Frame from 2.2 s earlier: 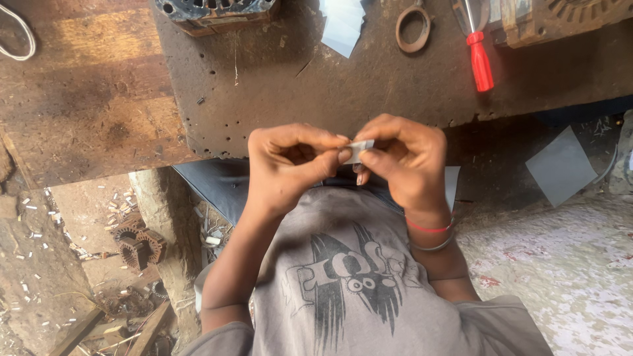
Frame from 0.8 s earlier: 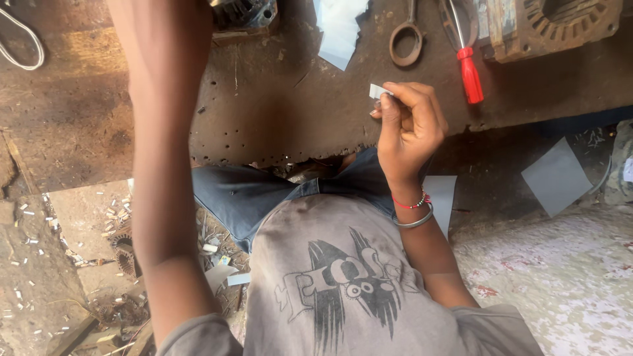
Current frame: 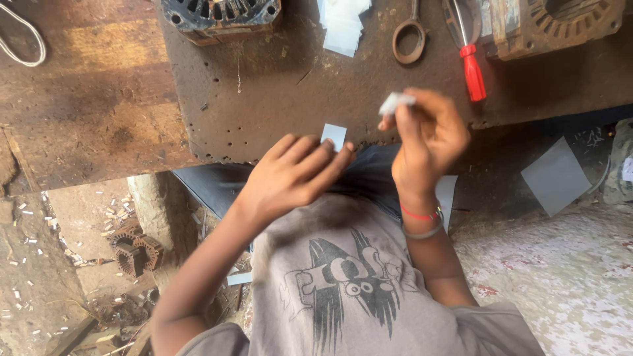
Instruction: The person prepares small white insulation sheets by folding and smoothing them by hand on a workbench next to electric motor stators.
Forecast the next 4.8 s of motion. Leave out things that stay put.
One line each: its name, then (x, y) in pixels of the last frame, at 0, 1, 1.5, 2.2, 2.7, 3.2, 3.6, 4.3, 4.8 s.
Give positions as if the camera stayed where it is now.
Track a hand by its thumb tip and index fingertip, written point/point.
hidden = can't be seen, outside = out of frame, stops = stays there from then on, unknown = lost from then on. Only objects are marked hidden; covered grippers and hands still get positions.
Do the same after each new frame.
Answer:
folded white insulation template piece: (396, 102) (362, 143) (364, 156) (353, 131) (352, 119) (386, 84) (392, 86) (384, 101) (362, 118)
small white insulation sheet: (333, 136) (357, 145) (359, 158) (347, 132) (345, 120) hidden hidden hidden hidden
small white insulation sheet: hidden hidden hidden hidden hidden (345, 36) (347, 59) (325, 137) (355, 120)
left hand: (335, 162)/(347, 139) (344, 151)/(342, 136) (344, 165)/(348, 142) (335, 134)/(331, 122) (334, 126)/(328, 101) outside (359, 105)/(350, 71) (330, 169)/(336, 142) (345, 131)/(342, 108)
right hand: (400, 107)/(404, 97) (365, 144)/(365, 133) (372, 152)/(374, 148) (369, 127)/(357, 124) (354, 128)/(352, 115) (393, 86)/(394, 80) (397, 88)/(398, 83) (389, 106)/(395, 100) (364, 125)/(369, 105)

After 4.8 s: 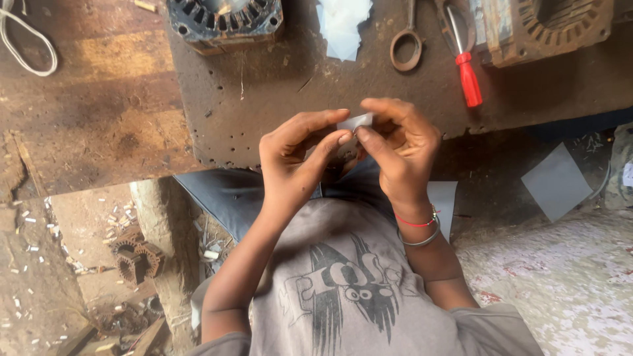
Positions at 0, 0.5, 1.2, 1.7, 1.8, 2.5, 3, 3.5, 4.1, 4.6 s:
folded white insulation template piece: (360, 123) (362, 131) (366, 139) (360, 142) (359, 141) (373, 95) (387, 90) (389, 94) (356, 142) (357, 147)
small white insulation sheet: (353, 125) (357, 134) (359, 141) (355, 142) (354, 141) hidden hidden hidden hidden hidden
small white insulation sheet: hidden hidden hidden hidden hidden hidden (339, 44) (325, 138) (351, 145) (352, 151)
left hand: (343, 135)/(340, 113) (341, 134)/(342, 118) (342, 149)/(345, 132) (339, 145)/(337, 133) (340, 145)/(337, 131) (234, 29)/(236, 29) (338, 87)/(341, 41) (321, 167)/(333, 147) (338, 151)/(338, 135) (338, 155)/(339, 135)
right hand: (362, 129)/(367, 109) (365, 131)/(367, 118) (367, 137)/(370, 133) (372, 140)/(362, 137) (369, 141)/(361, 137) (382, 89)/(383, 82) (397, 87)/(401, 80) (397, 92)/(403, 83) (359, 139)/(363, 131) (360, 147)/(363, 136)

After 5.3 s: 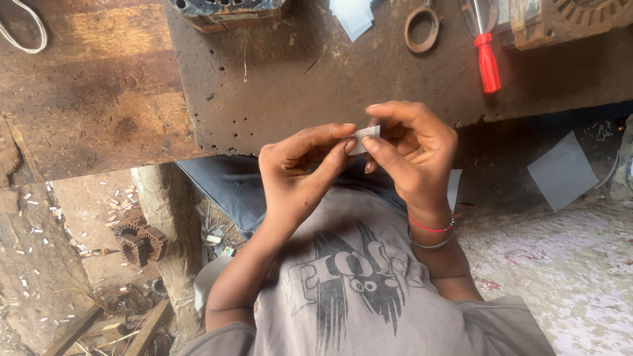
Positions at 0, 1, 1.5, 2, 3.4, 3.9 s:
folded white insulation template piece: (368, 137) (364, 146) (356, 109) (397, 69) (371, 138) (374, 144)
small white insulation sheet: (363, 140) (360, 147) (347, 114) hidden hidden hidden
small white insulation sheet: hidden hidden hidden (359, 20) (366, 142) (368, 147)
left hand: (345, 147)/(347, 127) (344, 149)/(341, 136) (333, 121)/(327, 97) unknown
right hand: (370, 139)/(374, 118) (377, 144)/(365, 141) (364, 117)/(364, 110) (404, 75)/(407, 65) (374, 141)/(374, 127) (376, 145)/(376, 140)

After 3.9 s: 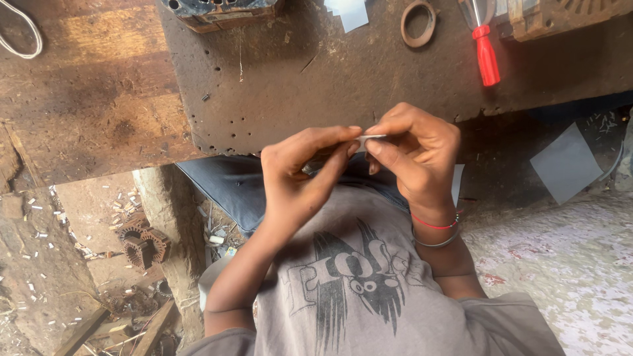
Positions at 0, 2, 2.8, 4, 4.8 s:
folded white insulation template piece: (371, 139) (389, 79) (384, 89) (363, 136) (362, 137)
small white insulation sheet: (354, 18) (354, 18) (345, 130) (356, 139) (355, 139)
left hand: (347, 149)/(350, 127) outside (327, 136)/(332, 123) (344, 142)/(344, 124) (339, 142)/(337, 128)
right hand: (373, 141)/(372, 135) (398, 82)/(399, 72) (395, 90)/(400, 88) (365, 135)/(365, 123) (368, 137)/(361, 132)

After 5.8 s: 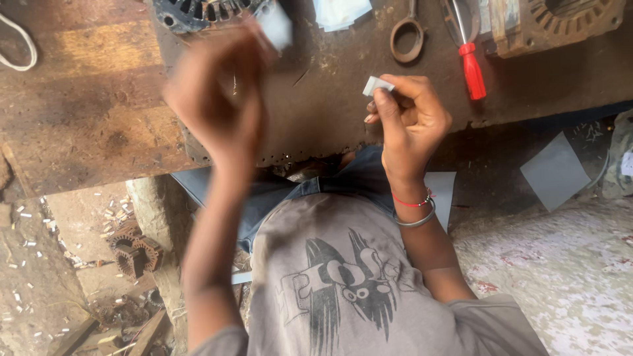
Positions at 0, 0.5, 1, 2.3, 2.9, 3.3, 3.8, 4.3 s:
folded white insulation template piece: (377, 86) (388, 84) (389, 90) (356, 138) (358, 152) (352, 145) (351, 120) (367, 97)
small white insulation sheet: hidden (343, 3) (330, 127) (351, 142) (351, 153) (347, 147) (342, 124) hidden
left hand: (249, 50)/(257, 39) (339, 59)/(350, 2) (326, 166)/(333, 143) (335, 147)/(336, 130) (334, 159)/(333, 149) (333, 149)/(327, 142) (327, 133)/(323, 115) (216, 3)/outside
right hand: (378, 91)/(381, 82) (391, 91)/(397, 81) (391, 95)/(400, 87) (357, 142)/(358, 123) (356, 151)/(358, 149) (365, 143)/(354, 141) (356, 122)/(355, 109) (376, 100)/(376, 90)

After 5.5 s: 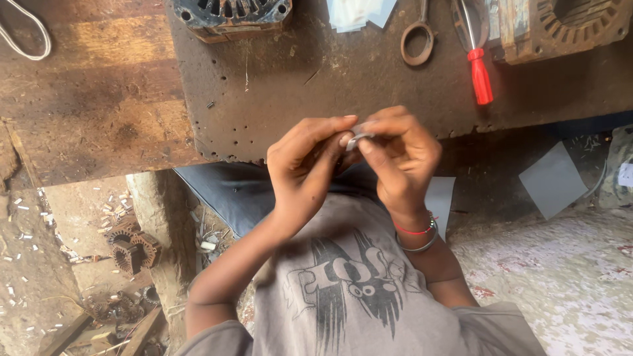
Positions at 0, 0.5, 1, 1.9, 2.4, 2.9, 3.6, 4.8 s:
folded white insulation template piece: (362, 138) (368, 140) (371, 142) (366, 149) (366, 109) (402, 93) (410, 94) (367, 138)
small white insulation sheet: (356, 133) (364, 143) (365, 145) (361, 151) (352, 112) hidden hidden hidden
left hand: (340, 138)/(345, 120) (353, 149)/(350, 132) (351, 152)/(351, 132) (347, 153)/(346, 140) (326, 120)/(326, 104) (297, 35)/(307, 6) (335, 166)/(347, 144) (344, 148)/(346, 129)
right hand: (368, 142)/(372, 130) (373, 143)/(374, 130) (373, 146)/(373, 138) (378, 149)/(366, 145) (379, 111)/(378, 104) (405, 98)/(409, 88) (413, 99)/(421, 91) (370, 137)/(371, 133)

